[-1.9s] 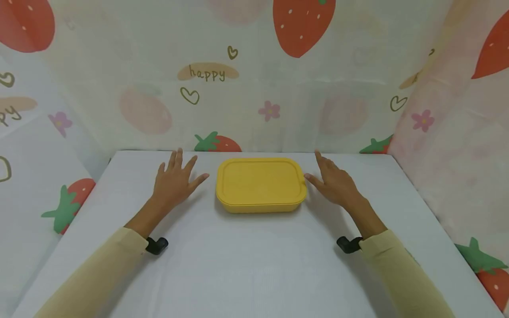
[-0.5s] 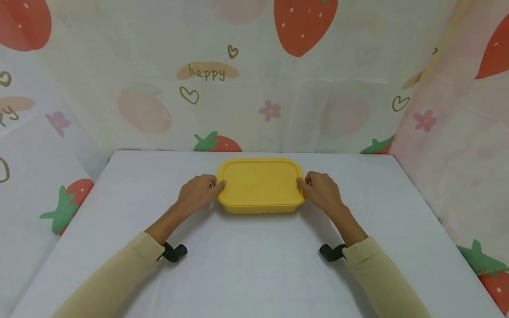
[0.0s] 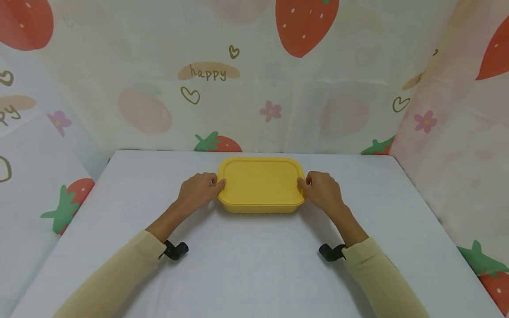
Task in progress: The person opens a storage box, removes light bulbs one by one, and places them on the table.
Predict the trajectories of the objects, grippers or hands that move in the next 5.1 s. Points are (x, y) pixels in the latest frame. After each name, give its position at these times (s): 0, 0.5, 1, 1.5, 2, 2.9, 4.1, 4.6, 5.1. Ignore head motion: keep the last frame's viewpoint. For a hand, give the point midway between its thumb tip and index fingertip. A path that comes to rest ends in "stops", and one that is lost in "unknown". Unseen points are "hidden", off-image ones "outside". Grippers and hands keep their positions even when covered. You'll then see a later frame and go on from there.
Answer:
yellow box lid: (261, 181) (260, 180) (262, 179) (262, 194) (261, 209) (260, 238) (256, 246) stops
left hand: (219, 185) (218, 183) (217, 184) (214, 195) (212, 209) (212, 236) (209, 245) (209, 247) (208, 238)
right hand: (297, 182) (297, 182) (300, 181) (301, 196) (302, 211) (303, 234) (297, 244) (299, 244) (302, 238)

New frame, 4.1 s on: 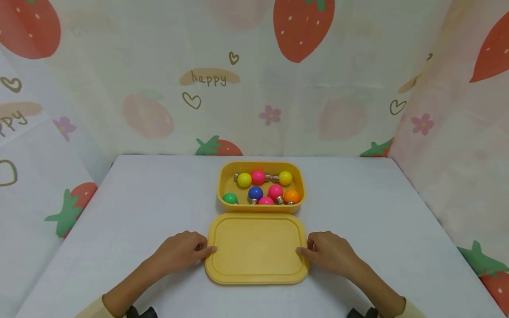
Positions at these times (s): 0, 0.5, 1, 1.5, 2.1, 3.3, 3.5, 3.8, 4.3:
left hand: (209, 247) (210, 249) (209, 240) (210, 205) (212, 178) (220, 173) stops
right hand: (298, 246) (299, 246) (302, 240) (296, 217) (281, 194) (269, 183) (267, 183) (266, 184) (266, 187)

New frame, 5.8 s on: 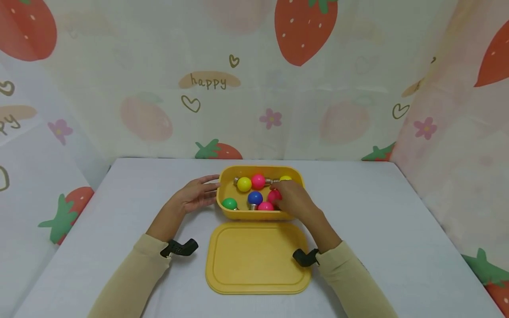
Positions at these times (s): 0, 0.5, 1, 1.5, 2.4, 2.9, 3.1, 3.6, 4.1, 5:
pink light bulb: (274, 197) (276, 191) (281, 184) (289, 179) (306, 173) (311, 173) (312, 174) (317, 175) (319, 178) (318, 182)
right hand: (267, 193) (270, 187) (276, 180) (283, 175) (299, 167) (303, 168) (305, 168) (310, 170) (313, 172) (312, 176)

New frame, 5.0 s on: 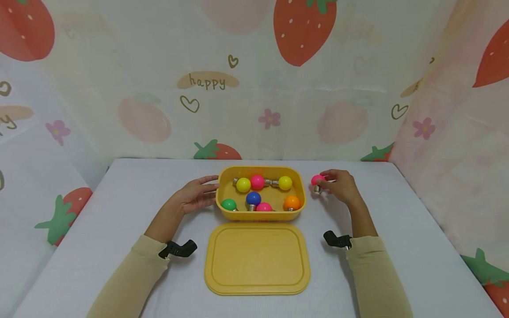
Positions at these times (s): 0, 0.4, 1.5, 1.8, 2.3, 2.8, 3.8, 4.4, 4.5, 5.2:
pink light bulb: (317, 183) (317, 185) (307, 185) stops
right hand: (311, 177) (311, 178) (314, 174) (312, 169) (298, 169) (282, 175) (252, 193) (248, 196) (247, 195) (244, 195)

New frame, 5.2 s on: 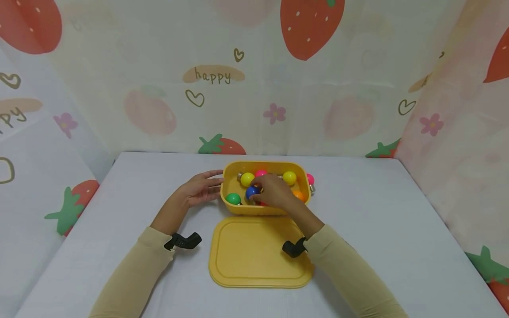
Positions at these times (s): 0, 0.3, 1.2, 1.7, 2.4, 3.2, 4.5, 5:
blue light bulb: (252, 193) (254, 191) (266, 183) (278, 179) (290, 174) (305, 165) (326, 170) (325, 177)
right hand: (248, 190) (249, 188) (260, 181) (272, 177) (285, 171) (299, 162) (318, 166) (316, 173)

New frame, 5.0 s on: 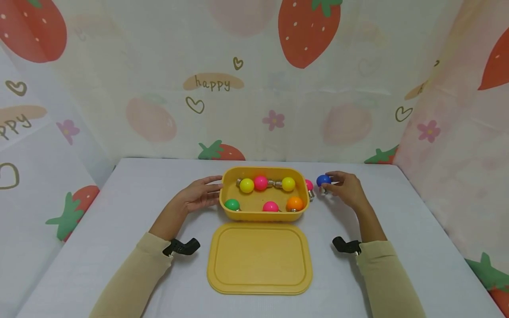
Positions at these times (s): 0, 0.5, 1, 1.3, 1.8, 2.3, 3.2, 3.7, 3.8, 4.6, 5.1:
right hand: (315, 178) (316, 181) (316, 181) (319, 181) (321, 174) (313, 168) (280, 182) (265, 193) (263, 195) (264, 203) (262, 204)

